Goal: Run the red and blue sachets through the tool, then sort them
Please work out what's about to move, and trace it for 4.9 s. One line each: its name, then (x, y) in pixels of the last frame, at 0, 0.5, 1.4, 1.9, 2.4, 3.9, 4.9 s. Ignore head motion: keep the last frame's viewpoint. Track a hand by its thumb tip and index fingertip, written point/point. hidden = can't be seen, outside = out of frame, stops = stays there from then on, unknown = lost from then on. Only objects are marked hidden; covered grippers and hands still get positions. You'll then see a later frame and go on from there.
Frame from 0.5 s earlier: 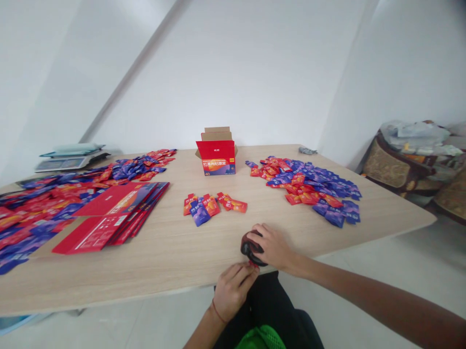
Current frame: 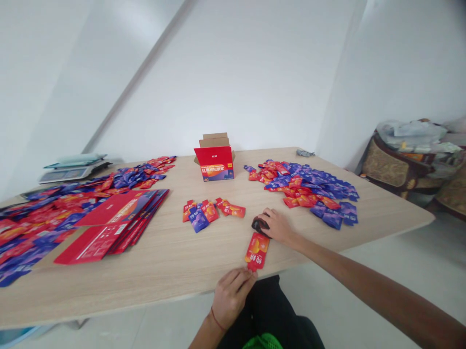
black and dark red hand tool: (260, 227) (295, 226) (306, 234) (306, 233) (306, 233) (304, 229) (303, 233)
red sachet: (257, 252) (260, 250) (210, 214) (212, 210) stops
left hand: (251, 283)/(259, 277) (263, 263)/(254, 242) (202, 211)/(214, 202) (201, 208)/(209, 200) (212, 221)/(208, 204) (276, 183)/(273, 179) (242, 245)/(237, 246)
right hand: (262, 227)/(257, 221) (293, 220)/(292, 214) (302, 227)/(300, 219) (302, 226)/(300, 219) (302, 227)/(300, 219) (301, 224)/(298, 216) (301, 226)/(300, 220)

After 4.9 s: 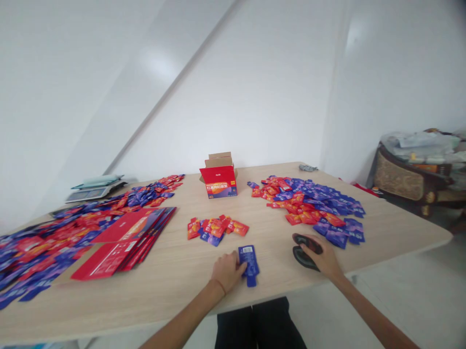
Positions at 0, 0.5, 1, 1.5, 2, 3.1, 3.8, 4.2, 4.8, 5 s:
black and dark red hand tool: (306, 252) (305, 252) (244, 279) (258, 248) (246, 277) (271, 229) (249, 264) (249, 269) (245, 263) (242, 281)
blue sachet: (248, 263) (248, 266) (248, 268) (248, 269) hidden (244, 274) (247, 282) stops
left hand: (244, 264)/(239, 265) (253, 308)/(259, 295) (250, 310)/(255, 303) (249, 311)/(255, 299) (249, 309)/(256, 301) (237, 292)/(240, 291) (246, 310)/(253, 301) stops
right hand: (302, 245)/(302, 238) (299, 244)/(301, 238) (247, 280)/(239, 269) (259, 247)/(253, 241) (248, 277)/(240, 266) (270, 227)/(267, 216) (251, 266)/(243, 253) (250, 270)/(244, 261) (247, 264)/(240, 252) (243, 280)/(237, 270)

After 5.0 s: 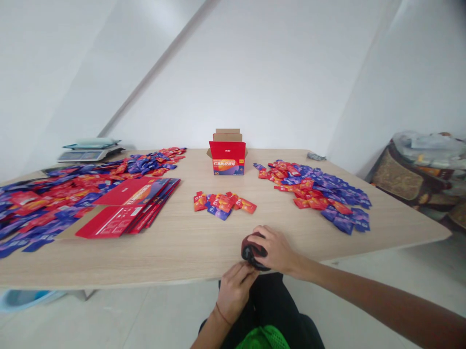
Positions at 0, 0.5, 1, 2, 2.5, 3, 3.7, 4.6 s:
black and dark red hand tool: (253, 253) (264, 227) (293, 215) (312, 231) stops
blue sachet: (259, 252) (261, 248) (261, 249) (227, 200) (225, 200) stops
red sachet: hidden hidden hidden hidden hidden hidden (287, 201) (250, 242)
left hand: (256, 276)/(263, 272) (256, 275)/(264, 270) (264, 265)/(261, 247) (228, 198)/(239, 190) (242, 194)/(251, 192) (303, 204)/(294, 197) (285, 197)/(281, 195) (278, 249)/(277, 241)
right hand: (254, 252)/(249, 243) (265, 229)/(260, 222) (292, 211)/(293, 206) (311, 223)/(308, 218) (312, 223)/(309, 218) stops

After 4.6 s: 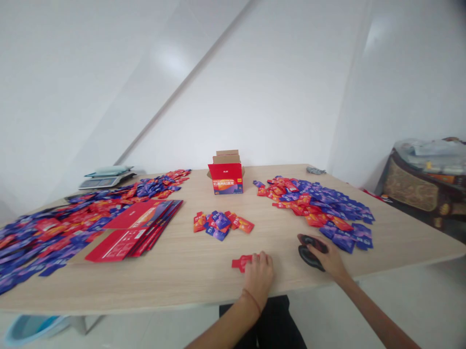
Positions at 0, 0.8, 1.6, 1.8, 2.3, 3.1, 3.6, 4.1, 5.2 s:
black and dark red hand tool: (312, 251) (295, 243) (270, 248) (268, 242) (255, 265) (281, 228) (272, 242) (248, 275) (251, 271)
red sachet: (246, 263) (262, 266) (261, 267) (261, 266) (255, 279) (262, 273) (258, 270) hidden (249, 283)
left hand: (274, 270)/(273, 262) (254, 302)/(262, 293) (253, 301)/(261, 293) (253, 301)/(261, 293) (254, 301)/(261, 293) (253, 299)/(259, 294) (248, 291)/(250, 291) (245, 304)/(252, 296) (245, 303)/(253, 294)
right hand: (308, 244)/(308, 239) (293, 239)/(293, 232) (271, 246)/(265, 239) (268, 242)/(262, 233) (256, 267)/(251, 257) (281, 225)/(278, 216) (272, 239)/(266, 228) (251, 276)/(245, 265) (253, 271)/(248, 260)

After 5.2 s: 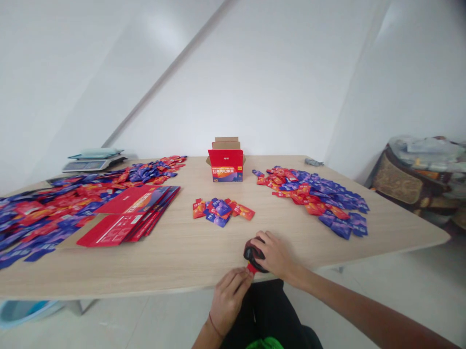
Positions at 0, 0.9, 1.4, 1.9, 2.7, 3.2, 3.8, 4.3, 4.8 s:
black and dark red hand tool: (254, 256) (309, 233) stops
red sachet: (253, 268) (264, 249) (250, 218) (234, 210) (232, 207) stops
red sachet: hidden hidden hidden hidden hidden hidden hidden (281, 188) (269, 237)
left hand: (250, 285)/(257, 278) (268, 259)/(261, 239) (245, 223)/(259, 210) (236, 206)/(245, 201) (279, 264)/(286, 246) (276, 262)/(287, 246) (290, 195)/(287, 190) (280, 192)/(277, 188) (264, 234)/(264, 236)
right hand: (257, 256)/(252, 246) (308, 226)/(307, 221) (309, 228)/(307, 222) (308, 228)/(306, 222) (309, 228)/(306, 222) (308, 228)/(306, 221) (308, 225)/(305, 219) (307, 226)/(305, 220) (308, 227)/(307, 223)

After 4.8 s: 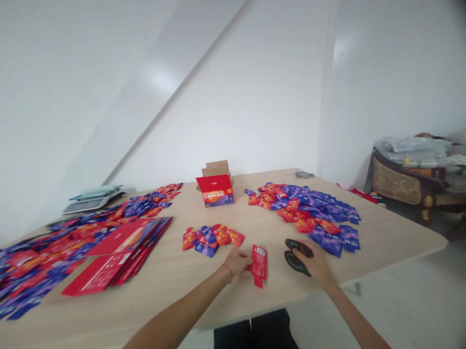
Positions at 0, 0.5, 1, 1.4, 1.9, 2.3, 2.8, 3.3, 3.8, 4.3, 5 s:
black and dark red hand tool: (298, 256) (299, 257) (292, 256) (247, 286) (265, 252) (253, 271) (256, 268) (270, 242) (288, 248) (276, 262) (249, 267)
red sachet: (259, 265) (258, 276) (257, 278) (257, 277) (257, 277) (254, 288) (255, 285) (257, 277) (246, 283) (245, 281) (243, 289)
left hand: (253, 261)/(254, 263) (253, 285)/(253, 283) (257, 314)/(259, 314) (256, 313)/(258, 316) (256, 314)/(259, 313) (255, 312)/(259, 313) (255, 313)/(260, 311) (257, 315)/(259, 311) (243, 305)/(241, 297) (242, 315)/(246, 304) (239, 324)/(246, 315)
right hand: (296, 249)/(296, 243) (295, 250)/(297, 244) (290, 250)/(289, 243) (248, 287)/(243, 277) (266, 253)/(260, 247) (255, 270)/(247, 259) (258, 267)/(251, 258) (268, 239)/(267, 233) (283, 243)/(280, 233) (274, 259)/(266, 246) (251, 268)/(245, 259)

